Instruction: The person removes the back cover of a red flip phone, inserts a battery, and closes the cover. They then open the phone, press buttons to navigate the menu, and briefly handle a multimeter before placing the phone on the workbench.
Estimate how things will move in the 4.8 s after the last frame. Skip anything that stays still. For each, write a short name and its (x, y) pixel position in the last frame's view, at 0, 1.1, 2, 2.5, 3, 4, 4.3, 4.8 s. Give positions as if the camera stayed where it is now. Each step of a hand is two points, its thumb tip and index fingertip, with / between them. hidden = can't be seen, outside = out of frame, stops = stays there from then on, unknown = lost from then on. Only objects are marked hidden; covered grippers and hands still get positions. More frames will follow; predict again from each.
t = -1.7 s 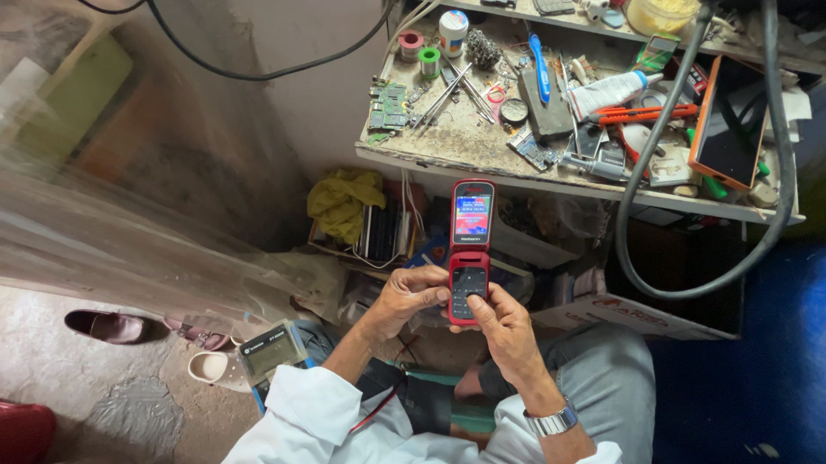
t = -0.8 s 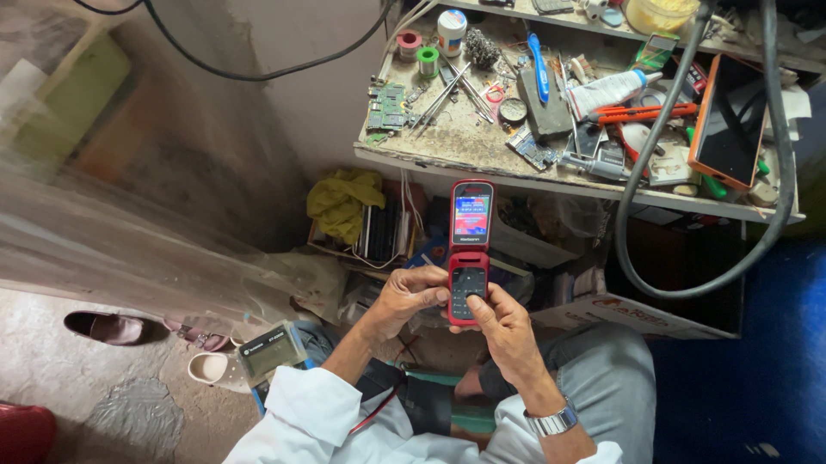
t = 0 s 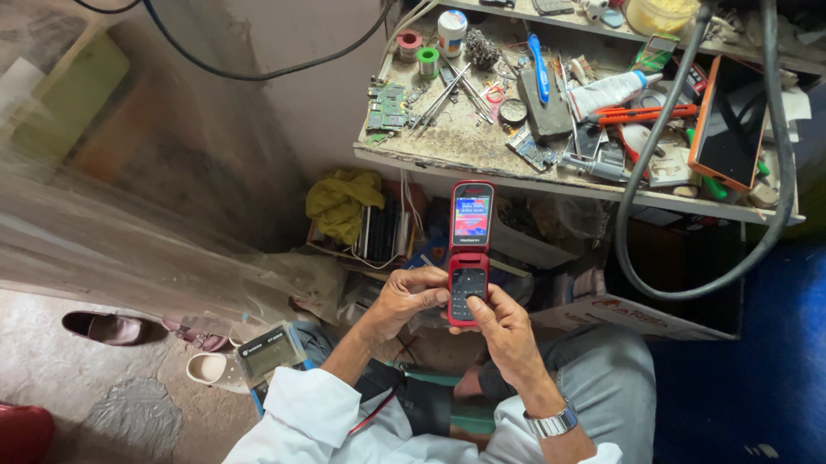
red flip phone: (470, 255) (443, 255) (457, 257) stops
left hand: (444, 296)/(453, 287) (421, 292)/(430, 281) (435, 295)/(442, 286) stops
right hand: (473, 300)/(457, 289) (452, 297)/(437, 285) (464, 300)/(449, 291) stops

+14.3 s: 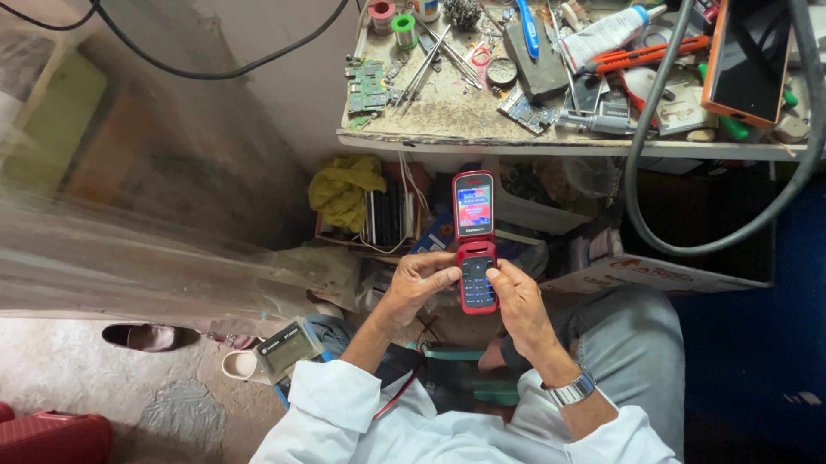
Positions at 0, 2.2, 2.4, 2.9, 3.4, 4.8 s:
red flip phone: (476, 244) (493, 228) (504, 220) (557, 283) (641, 382) (453, 258)
right hand: (492, 270)/(475, 275) (510, 259)/(488, 245) (538, 247)/(504, 231) (755, 361)/(678, 294) (755, 341)/(681, 285) (489, 279)/(448, 278)

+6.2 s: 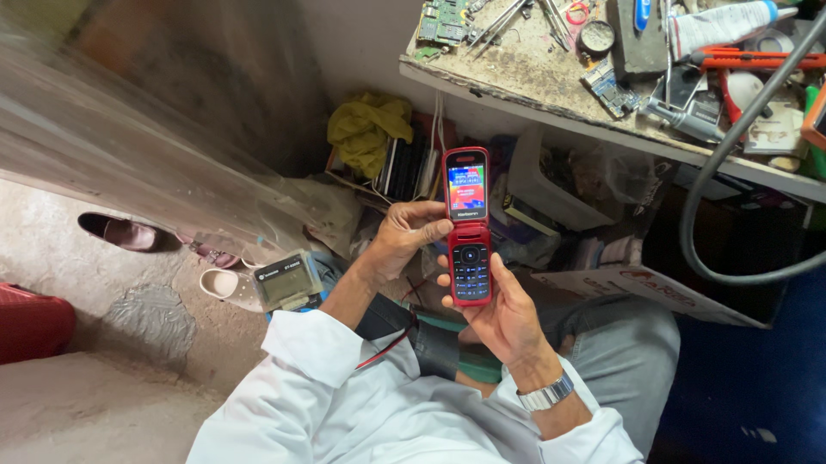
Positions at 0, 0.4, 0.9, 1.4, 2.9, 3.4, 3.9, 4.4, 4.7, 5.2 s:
red flip phone: (470, 228) (469, 228) (469, 227) (463, 235) (459, 232) (442, 209) (454, 216) (446, 208) (463, 204) (482, 224)
left hand: (448, 227)/(460, 215) (448, 226)/(460, 214) (449, 225)/(459, 216) (462, 251)/(477, 214) (453, 219)/(471, 238) (448, 219)/(454, 215) (459, 240)/(463, 220) (458, 232)/(447, 201) (455, 221)/(444, 208) (466, 238)/(471, 225)
right hand: (501, 256)/(459, 246) (502, 256)/(460, 247) (502, 255)/(462, 248) (468, 275)/(515, 224) (504, 272)/(506, 249) (494, 266)/(498, 234) (505, 254)/(497, 240) (483, 261)/(474, 245) (488, 259)/(470, 246) (495, 258)/(483, 247)

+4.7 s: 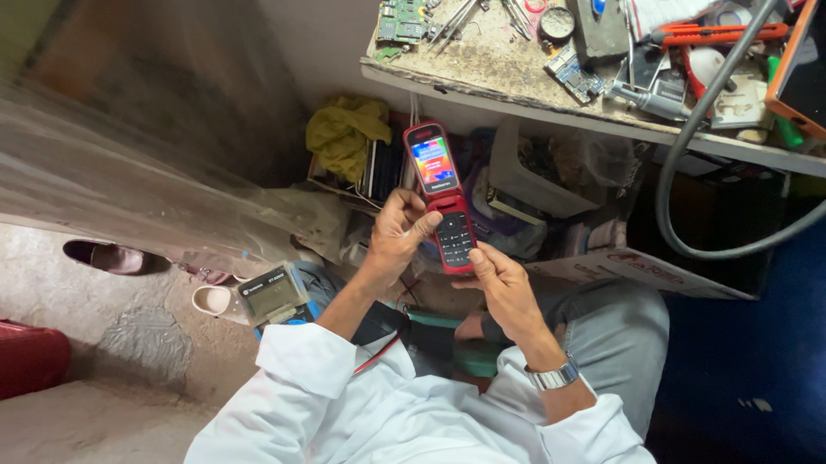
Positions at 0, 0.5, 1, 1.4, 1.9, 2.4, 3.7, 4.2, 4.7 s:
red flip phone: (445, 201) (466, 219) (473, 224) (473, 224) (472, 224) (472, 224) (523, 11) (517, 23) (514, 23)
left hand: (438, 219)/(427, 206) (450, 235)/(454, 221) (455, 246)/(461, 228) (456, 245)/(460, 229) (457, 245)/(460, 229) (457, 244)/(460, 230) (444, 212)/(451, 206) (447, 218)/(453, 212) (451, 217)/(457, 210)
right hand: (474, 253)/(456, 242) (481, 253)/(469, 242) (486, 253)/(477, 245) (485, 252)/(477, 245) (484, 253)/(476, 246) (484, 253)/(476, 245) (530, 41)/(529, 21) (534, 47)/(550, 42) (761, 75)/outside

